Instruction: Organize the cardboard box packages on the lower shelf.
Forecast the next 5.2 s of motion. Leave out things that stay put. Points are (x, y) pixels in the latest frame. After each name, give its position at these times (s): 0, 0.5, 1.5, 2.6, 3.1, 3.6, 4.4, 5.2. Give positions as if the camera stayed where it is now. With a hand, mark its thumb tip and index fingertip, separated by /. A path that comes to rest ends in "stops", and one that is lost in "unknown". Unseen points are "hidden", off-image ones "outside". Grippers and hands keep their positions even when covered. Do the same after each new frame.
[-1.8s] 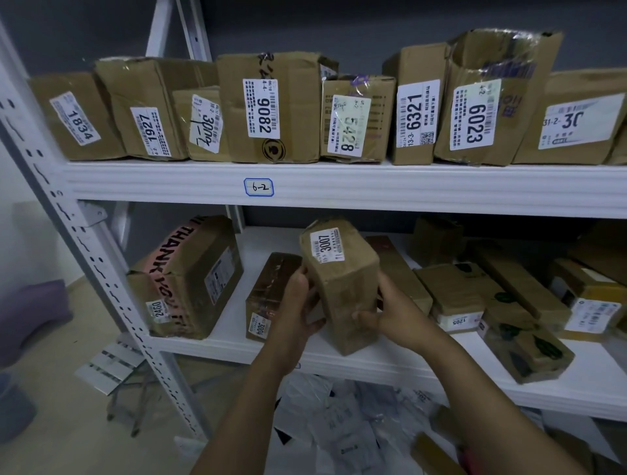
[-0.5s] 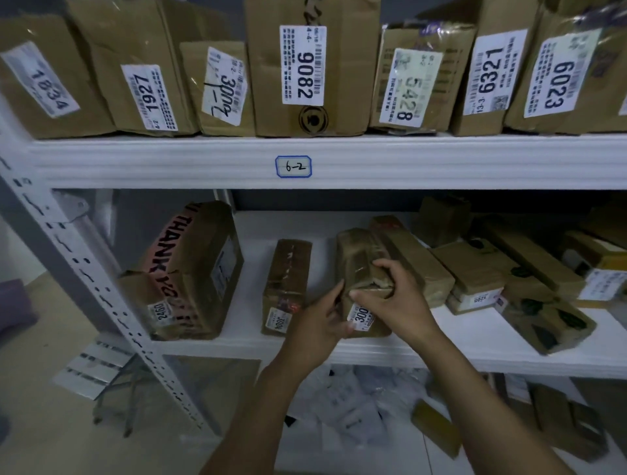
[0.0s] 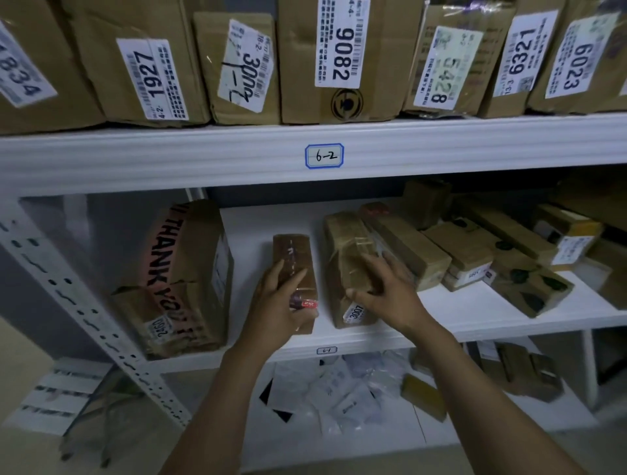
long taped cardboard box labeled 3007: (351, 269) (332, 269) (358, 266) stops
dark brown taped box labeled 3004: (295, 279) (296, 277) (304, 264) (303, 281) stops
long cardboard box with red tape strip: (405, 245) (405, 245) (396, 242) (452, 269) (445, 259) (458, 260) (436, 284) (401, 270)
left hand: (316, 311)/(306, 267) (312, 315)/(308, 269) (357, 306)/(335, 265) (449, 309)/(427, 280) (453, 271)/(421, 219) (450, 273)/(426, 247) (391, 292)/(396, 268) (364, 313)/(337, 261)
right hand: (351, 291)/(359, 256) (331, 310)/(343, 256) (414, 264)/(413, 245) (458, 283)/(464, 250) (455, 286)/(455, 241) (480, 268)/(454, 234) (419, 323)/(413, 284) (387, 306)/(384, 273)

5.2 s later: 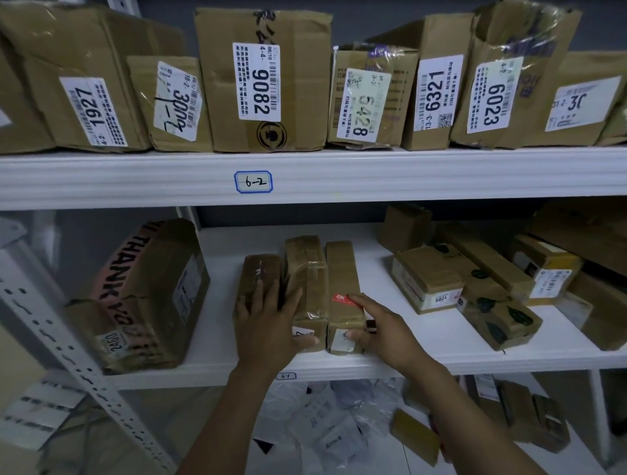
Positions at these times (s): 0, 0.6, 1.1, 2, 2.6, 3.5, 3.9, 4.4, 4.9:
small box with white and red tape, labeled 1205: (426, 278) (432, 275) (438, 269) (424, 310) (420, 309) (502, 307) (502, 307) (502, 307) (432, 310)
long cardboard box with green leaf print: (487, 299) (487, 299) (487, 299) (487, 299) (487, 299) (449, 272) (459, 267) (470, 298) (441, 308)
left hand: (320, 339)/(300, 284) (362, 303)/(344, 260) (399, 287)/(383, 260) (376, 324)/(377, 291) (376, 326)/(370, 290) (441, 298)/(422, 264) (490, 287)/(440, 256) (452, 314)/(439, 282) (403, 331)/(405, 287)
right hand: (345, 332)/(343, 298) (416, 289)/(430, 275) (423, 284)/(435, 268) (398, 320)/(398, 291) (425, 314)/(429, 289) (499, 297)/(483, 297) (498, 305)/(480, 303) (483, 307)/(476, 298) (439, 352)/(439, 306)

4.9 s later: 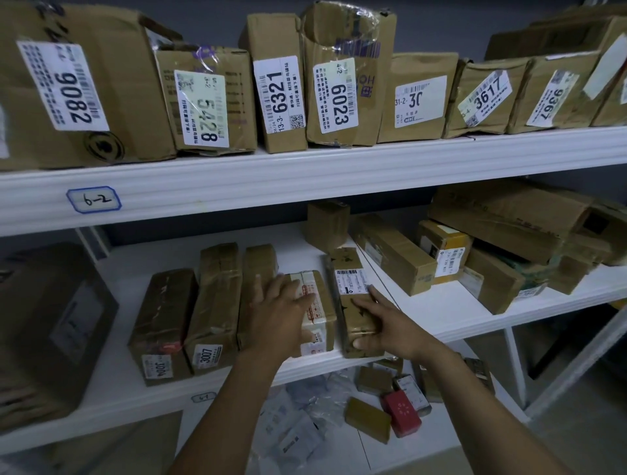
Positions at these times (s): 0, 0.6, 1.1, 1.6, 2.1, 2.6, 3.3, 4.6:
long cardboard box with green leaf print: (353, 300) (334, 298) (342, 300) (340, 290) stops
small squat cardboard box with blank white sticker: (327, 224) (327, 224) (327, 224) (338, 227) (342, 224) (366, 210) (427, 270) (404, 271)
left hand: (316, 329)/(317, 285) (321, 330)/(308, 282) (350, 326)/(338, 282) (349, 306)/(341, 272) (351, 307)/(344, 274) (350, 302)/(338, 273) (419, 265)/(410, 253) (415, 316)/(381, 257)
right hand: (352, 343)/(353, 298) (340, 340)/(338, 298) (355, 275)/(352, 272) (331, 233)/(335, 209) (330, 231)/(345, 212) (360, 232)/(374, 209) (436, 260)/(447, 231) (417, 265)/(417, 252)

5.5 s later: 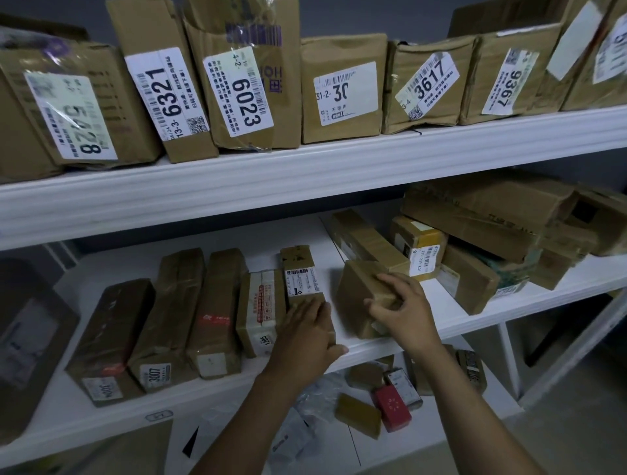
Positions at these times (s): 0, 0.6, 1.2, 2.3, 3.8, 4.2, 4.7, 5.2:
small box with white and red tape, labeled 1205: (261, 311) (261, 311) (261, 311) (299, 308) (296, 314) (288, 315) (295, 314) (295, 314)
long cardboard box with green leaf print: (303, 289) (311, 287) (220, 259) (254, 301) stops
small squat cardboard box with blank white sticker: (369, 298) (366, 310) (308, 313) (340, 313) (339, 298) (327, 308) (348, 306) (348, 306)
long narrow cardboard box with white shipping label: (365, 243) (365, 243) (365, 243) (365, 243) (365, 243) (365, 243) (380, 251) (394, 244)
left hand: (347, 338)/(327, 291) (338, 321)/(309, 284) (238, 303)/(209, 271) (286, 335)/(257, 319) (305, 346)/(305, 280) (303, 342)/(293, 285) (324, 328)/(321, 291) (364, 311)/(345, 279)
right hand: (365, 301)/(376, 273) (360, 328)/(379, 285) (296, 334)/(311, 295) (308, 328)/(318, 275) (326, 327)/(335, 289) (314, 345)/(322, 300) (378, 293)/(372, 279) (403, 302)/(409, 288)

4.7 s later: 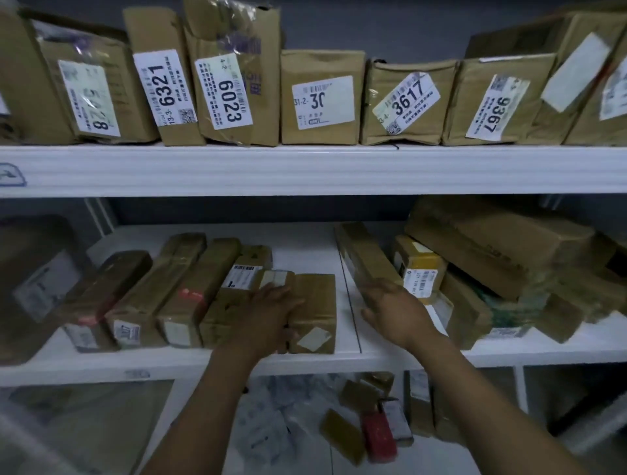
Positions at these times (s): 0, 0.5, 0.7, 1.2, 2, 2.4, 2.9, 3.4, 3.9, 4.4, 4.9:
small box with white and red tape, labeled 1205: (273, 299) (273, 299) (273, 299) (273, 299) (273, 299) (273, 299) (273, 299) (273, 299) (272, 310) (292, 305) (308, 309)
small squat cardboard box with blank white sticker: (312, 312) (312, 312) (312, 312) (312, 312) (312, 312) (312, 312) (312, 312) (312, 312) (322, 299) (340, 301) (356, 306)
long narrow cardboard box with white shipping label: (366, 262) (374, 262) (364, 271) (391, 261) (418, 273) (415, 288) (393, 293) (335, 252) (212, 259) (239, 264) (262, 282)
left hand: (299, 327)/(306, 292) (343, 319)/(332, 285) (319, 314)/(321, 284) (414, 252)/(349, 240) (438, 309)/(408, 247) (441, 312)/(398, 253) (412, 328)/(388, 278) (358, 288)/(326, 253) (240, 295)/(197, 262) (263, 306)/(230, 272) (288, 323)/(255, 291)
right hand: (360, 304)/(359, 290) (389, 320)/(396, 306) (379, 297)/(389, 280) (418, 307)/(426, 281) (461, 268)/(438, 248) (432, 291)/(425, 251) (395, 279)/(391, 262) (357, 265)/(343, 250) (249, 306)/(261, 284) (274, 303)/(290, 274) (294, 308)/(306, 279)

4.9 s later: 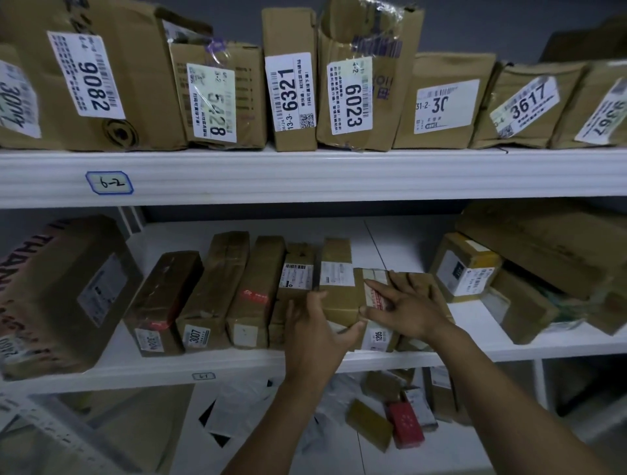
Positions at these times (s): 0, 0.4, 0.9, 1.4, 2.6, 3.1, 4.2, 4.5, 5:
small box with white and red tape, labeled 1205: (376, 309) (374, 313) (366, 306) (362, 305) (356, 307) (356, 307) (356, 307) (356, 307) hidden
small squat cardboard box with blank white sticker: (423, 306) (421, 312) (411, 302) (407, 303) (463, 308) (463, 308) hidden hidden hidden
long narrow cardboard box with white shipping label: (338, 284) (330, 289) (329, 292) (324, 290) (335, 293) stops
large worn cardboard box labeled 9854: (544, 245) (544, 245) (544, 245) (544, 245) (538, 242) (526, 247) (477, 341) (486, 371) (486, 388)
left hand: (365, 324)/(325, 292) (347, 340)/(319, 307) (327, 364)/(319, 312) (337, 328)/(322, 287) outside outside/(554, 229) (581, 453)/(514, 384) outside/(527, 414) outside/(571, 426)
right hand: (362, 308)/(366, 278) (376, 315)/(381, 273) (375, 325)/(384, 277) (373, 329)/(377, 282) outside outside outside outside outside

